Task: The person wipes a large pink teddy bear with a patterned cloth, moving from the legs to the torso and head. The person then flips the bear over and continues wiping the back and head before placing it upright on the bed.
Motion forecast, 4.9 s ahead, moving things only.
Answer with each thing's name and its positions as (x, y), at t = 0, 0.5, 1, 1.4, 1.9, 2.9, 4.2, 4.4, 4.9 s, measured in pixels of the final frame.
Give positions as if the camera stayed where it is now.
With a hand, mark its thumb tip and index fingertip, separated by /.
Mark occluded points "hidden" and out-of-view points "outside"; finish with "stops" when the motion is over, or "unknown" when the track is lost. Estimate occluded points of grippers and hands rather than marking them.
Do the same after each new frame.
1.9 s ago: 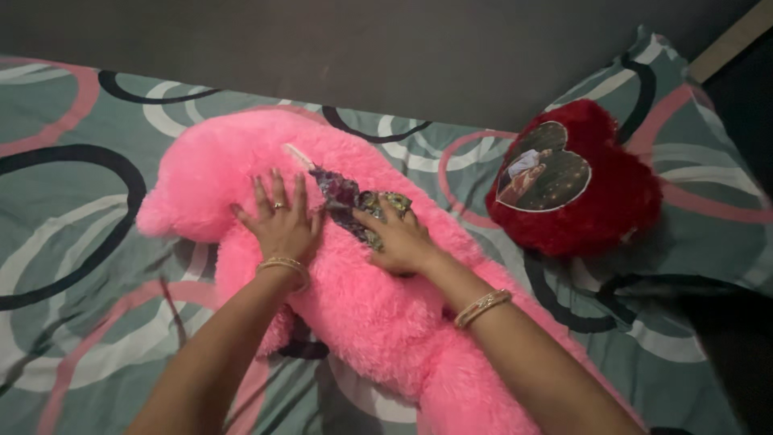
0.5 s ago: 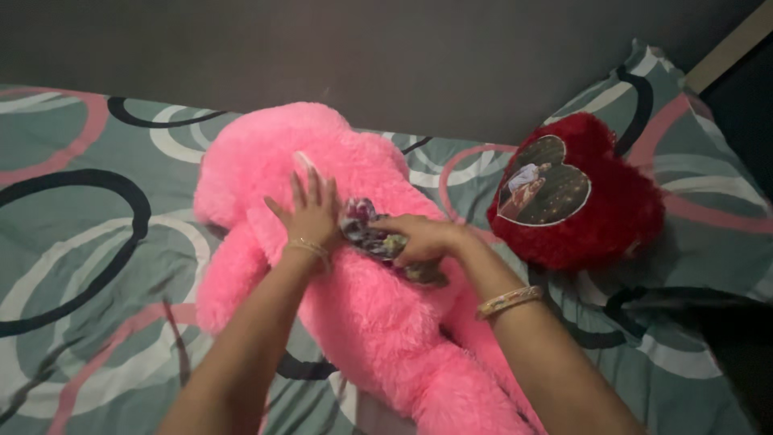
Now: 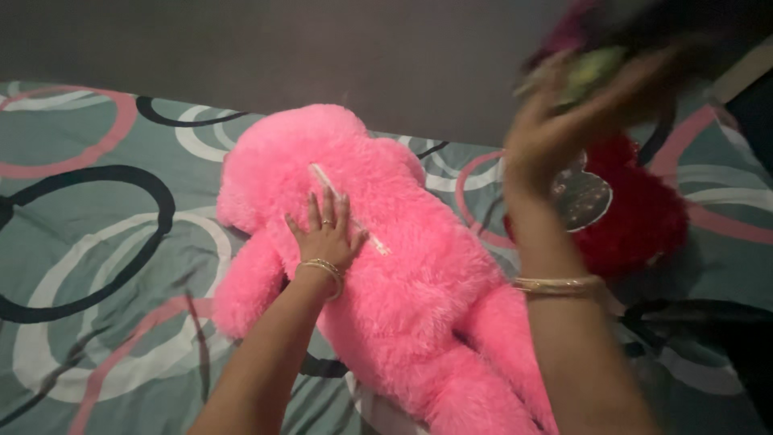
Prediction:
patterned cloth: (586, 60) (410, 258) (451, 235) (663, 80) (563, 126) (404, 256) (565, 31) (356, 196) (613, 39)
left hand: (364, 232)/(343, 194) (356, 241)/(340, 203) (359, 241)/(341, 201) (360, 241)/(344, 204) (358, 243)/(344, 207) (349, 247)/(340, 207) (345, 241)/(325, 212) stops
right hand: (538, 122)/(577, 102) (442, 239)/(415, 231) (482, 236)/(475, 217) (605, 122)/(626, 83) (545, 180)/(546, 126) (442, 270)/(410, 252) (524, 70)/(570, 47) (395, 233)/(376, 222) (566, 51)/(633, 29)

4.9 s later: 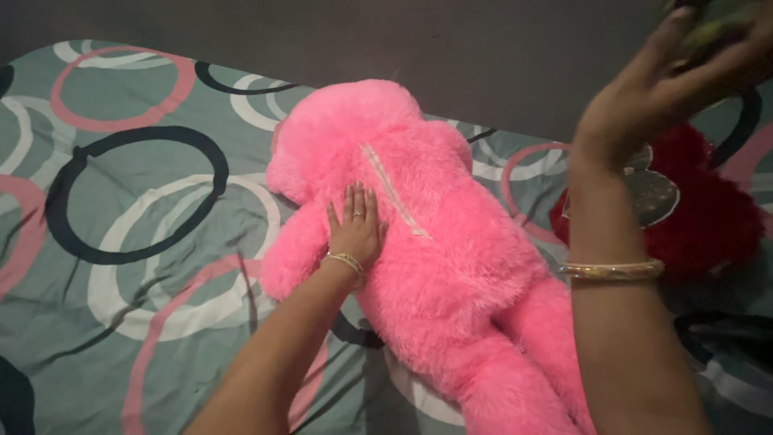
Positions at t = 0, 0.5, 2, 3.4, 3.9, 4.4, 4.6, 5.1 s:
large pink teddy bear: (432, 256) (432, 256) (432, 256) (466, 228) (473, 227) (487, 238) stops
patterned cloth: (715, 30) (454, 179) (539, 302) (579, 285) (559, 343) (597, 317) outside (702, 316)
left hand: (384, 222)/(368, 189) (385, 225)/(369, 190) (443, 325)/(472, 265) (498, 336)/(527, 308) (494, 337)/(504, 312) (502, 303)/(516, 256) (489, 298)/(507, 253) (487, 296)/(503, 252)
right hand: (655, 41)/(743, 20) (501, 194)/(491, 178) (529, 350)/(570, 297) (597, 317)/(593, 277) (575, 376)/(565, 344) (645, 309)/(629, 287) outside outside/(740, 295)

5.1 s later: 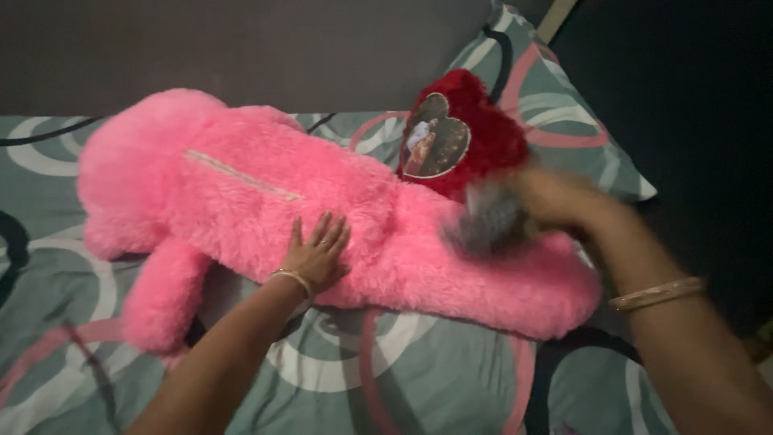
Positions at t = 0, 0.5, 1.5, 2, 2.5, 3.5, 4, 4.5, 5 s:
patterned cloth: (487, 220) (507, 317) (611, 145) (531, 114) (387, 134) (489, 198) (506, 77) (385, 79) (377, 261)
left hand: (347, 270)/(347, 226) (347, 269)/(346, 228) (348, 282)/(345, 229) (342, 275)/(351, 222) (342, 278)/(348, 227) (345, 279)/(351, 229) (342, 277)/(348, 226) (297, 278)/(307, 221) (240, 309)/(263, 247)
right hand: (534, 226)/(504, 195) (531, 283)/(513, 272) (619, 179)/(664, 135) (549, 129)/(577, 89) (419, 146)/(427, 105) (499, 221)/(491, 207) (543, 135)/(540, 101) (427, 125)/(415, 86) (403, 231)/(371, 226)

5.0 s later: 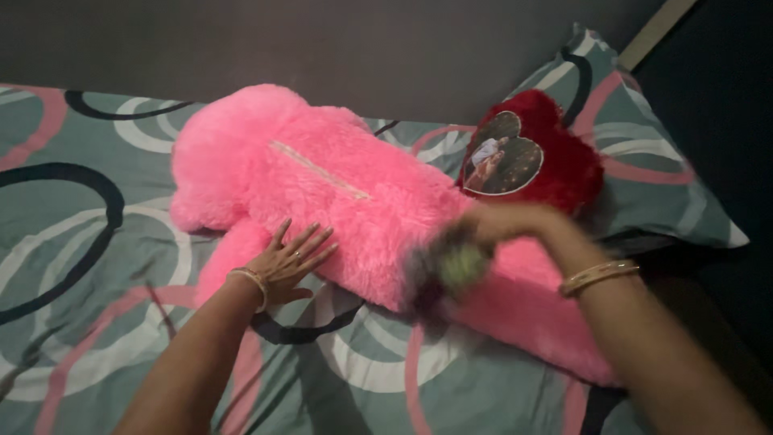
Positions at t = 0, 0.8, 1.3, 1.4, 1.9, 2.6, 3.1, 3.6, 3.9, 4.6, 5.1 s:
patterned cloth: (444, 272) (341, 134) (299, 262) (275, 202) (268, 318) (237, 250) (301, 106) (348, 0) (260, 197) (322, 197) (352, 192)
left hand: (307, 300)/(335, 243) (286, 257)/(286, 208) (225, 246)/(235, 205) (211, 245)/(215, 203) (157, 270)/(160, 210) (160, 261)/(161, 211) (193, 245)/(184, 198) (203, 251)/(182, 212) (222, 230)/(196, 199) (278, 183)/(254, 161) (266, 203)/(268, 185)
right hand: (475, 247)/(442, 237) (395, 135)/(374, 104) (341, 262)/(317, 249) (308, 195)/(299, 180) (266, 305)/(250, 297) (263, 231)/(243, 221) (295, 141)/(292, 137) (339, 65)/(360, 32) (305, 204)/(278, 201) (335, 233)/(318, 187) (354, 206)/(351, 199)

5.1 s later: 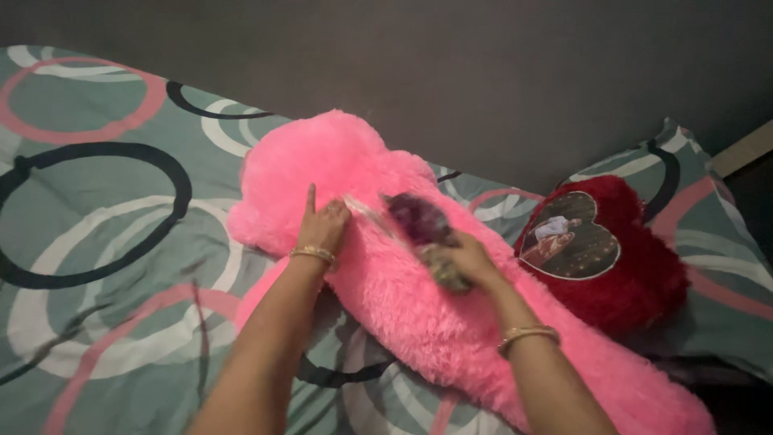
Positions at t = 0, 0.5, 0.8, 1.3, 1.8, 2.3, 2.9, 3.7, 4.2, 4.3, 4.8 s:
large pink teddy bear: (432, 284) (420, 280) (423, 276) (415, 271) (424, 271) (411, 272) (423, 283) (415, 285) stops
patterned cloth: (428, 238) (546, 99) (338, 213) (287, 267) (352, 173) (346, 181) (391, 219) (469, 128) (416, 119) (454, 94) (393, 110)
left hand: (338, 226)/(343, 208) (331, 260)/(341, 246) (329, 288)/(338, 274) (331, 286)/(336, 269) (327, 298)/(333, 282) (251, 183)/(211, 159) (281, 159)/(265, 148) (307, 146)/(309, 150) (322, 142)/(321, 145) (321, 141)/(321, 145) (321, 162)/(321, 161)
right hand: (428, 255)/(424, 245) (494, 130)/(516, 139) (348, 241)/(345, 232) (324, 249)/(275, 251) (354, 196)/(364, 171) (357, 211)/(371, 185) (403, 247)/(413, 208) (437, 158)/(459, 144) (420, 151)/(441, 111) (437, 144)/(451, 136) (416, 143)/(417, 96)

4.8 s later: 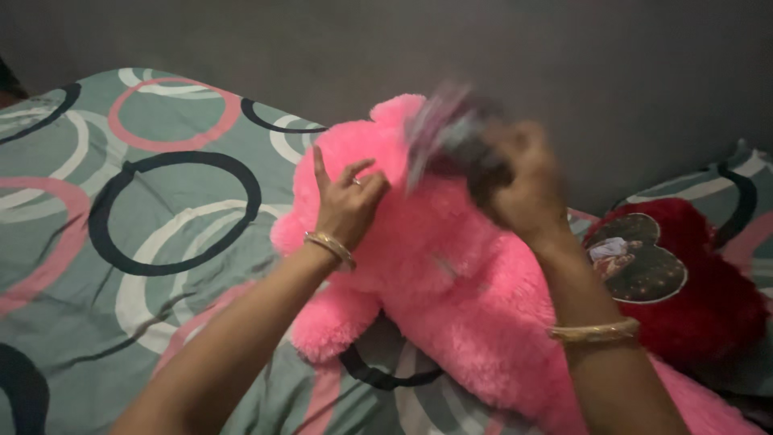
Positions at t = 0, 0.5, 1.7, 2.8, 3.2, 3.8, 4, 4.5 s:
large pink teddy bear: (473, 312) (470, 310) (469, 315) (482, 309) (489, 302) (492, 305) (492, 308) (493, 300)
patterned cloth: (457, 139) (500, 147) (416, 180) (515, 154) (422, 270) (393, 232) (404, 262) (447, 313)
left hand: (382, 184)/(383, 183) (399, 226)/(402, 224) (402, 238)/(407, 233) (387, 202)/(394, 204) (390, 187)/(382, 171) (383, 193)/(373, 167) (374, 190)/(365, 174) (329, 183)/(323, 173)
right hand: (476, 170)/(480, 127) (521, 168)/(523, 132) (411, 256)/(409, 190) (517, 168)/(529, 146) (421, 278)/(412, 246) (398, 283)/(390, 256) (410, 300)/(400, 290) (479, 354)/(474, 343)

